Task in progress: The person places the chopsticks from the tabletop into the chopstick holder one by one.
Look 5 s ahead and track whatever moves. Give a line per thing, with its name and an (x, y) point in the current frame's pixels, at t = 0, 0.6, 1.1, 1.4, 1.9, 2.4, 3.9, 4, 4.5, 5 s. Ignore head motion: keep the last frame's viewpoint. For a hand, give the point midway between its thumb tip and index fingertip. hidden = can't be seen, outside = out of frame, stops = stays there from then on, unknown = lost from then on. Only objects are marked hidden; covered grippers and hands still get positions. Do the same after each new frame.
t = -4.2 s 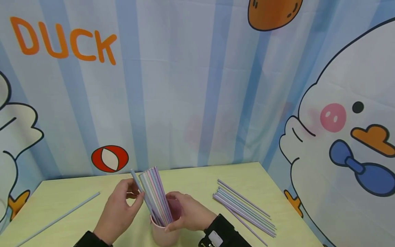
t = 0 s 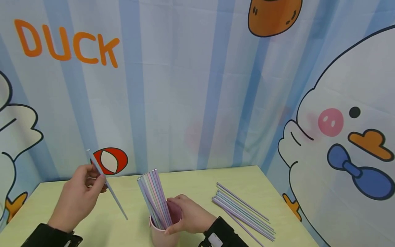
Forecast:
light blue chopstick: (108, 185) (127, 182) (135, 189) (141, 194) (146, 203) hidden hidden hidden hidden hidden
left hand: (110, 169) (127, 166) (137, 175) (142, 182) (148, 193) (159, 207) (171, 206) stops
right hand: (167, 209) (167, 209) (167, 209) (167, 209) (166, 209) (167, 206) (229, 206) stops

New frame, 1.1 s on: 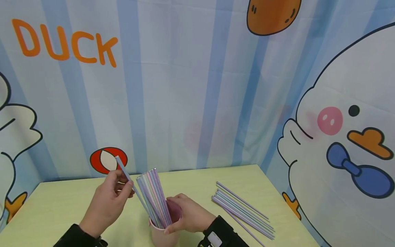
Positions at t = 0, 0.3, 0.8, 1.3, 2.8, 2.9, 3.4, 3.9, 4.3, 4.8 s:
light blue chopstick: (135, 189) (140, 194) (146, 202) hidden hidden hidden hidden hidden hidden hidden
pale green chopstick: hidden hidden hidden hidden hidden hidden (242, 212) (241, 211) (235, 205) (211, 185)
left hand: (137, 175) (141, 181) (147, 192) (159, 207) (171, 206) stops
right hand: (166, 209) (167, 209) (166, 208) (167, 206) (229, 205) (230, 206) (230, 207) (230, 207) (227, 198) (204, 172)

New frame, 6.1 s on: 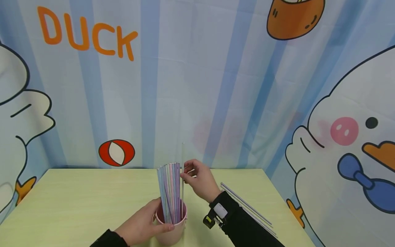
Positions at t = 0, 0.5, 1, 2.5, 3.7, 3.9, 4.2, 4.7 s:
pale green chopstick: (183, 180) (181, 188) (182, 193) stops
purple chopstick: hidden hidden hidden (240, 218) (218, 199) (206, 188) (196, 172) (187, 166)
right hand: (183, 168) (182, 179) (184, 187) (233, 211) (211, 186) (202, 176) (195, 162) (188, 157)

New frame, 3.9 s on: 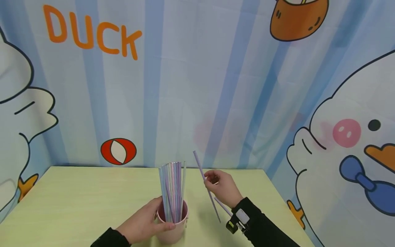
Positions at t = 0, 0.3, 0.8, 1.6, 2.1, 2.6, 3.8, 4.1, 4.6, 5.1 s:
purple chopstick: (207, 187) (198, 172) (189, 166) (185, 183) (183, 192) (184, 194) hidden hidden hidden hidden
purple chopstick: hidden hidden hidden hidden hidden hidden (238, 221) (238, 221) (234, 222) (220, 210)
right hand: (204, 176) (197, 162) (190, 157) (186, 175) (184, 187) (188, 190) (229, 210) (228, 211) (224, 211) (213, 198)

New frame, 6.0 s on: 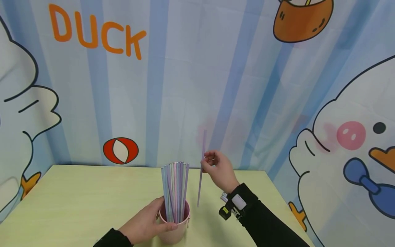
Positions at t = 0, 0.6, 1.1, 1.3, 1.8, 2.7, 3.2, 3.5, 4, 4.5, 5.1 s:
purple chopstick: (202, 169) (191, 173) (187, 183) (186, 188) stops
purple chopstick: hidden hidden hidden hidden hidden (245, 218) (246, 217) (245, 218) (243, 218) (236, 223) (221, 209)
right hand: (202, 157) (192, 162) (188, 175) (187, 180) (188, 187) (226, 193) (233, 206) (232, 206) (230, 207) (223, 209) (212, 194)

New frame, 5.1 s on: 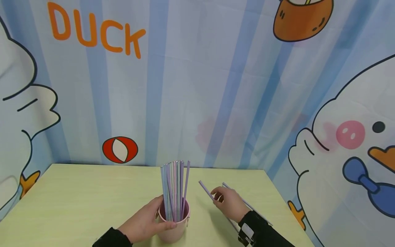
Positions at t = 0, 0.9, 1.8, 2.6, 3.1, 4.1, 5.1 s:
purple chopstick: (220, 209) (201, 169) (188, 178) (187, 188) (186, 192) stops
right hand: (211, 193) (202, 152) (190, 162) (188, 179) (188, 184) (228, 200) (229, 207)

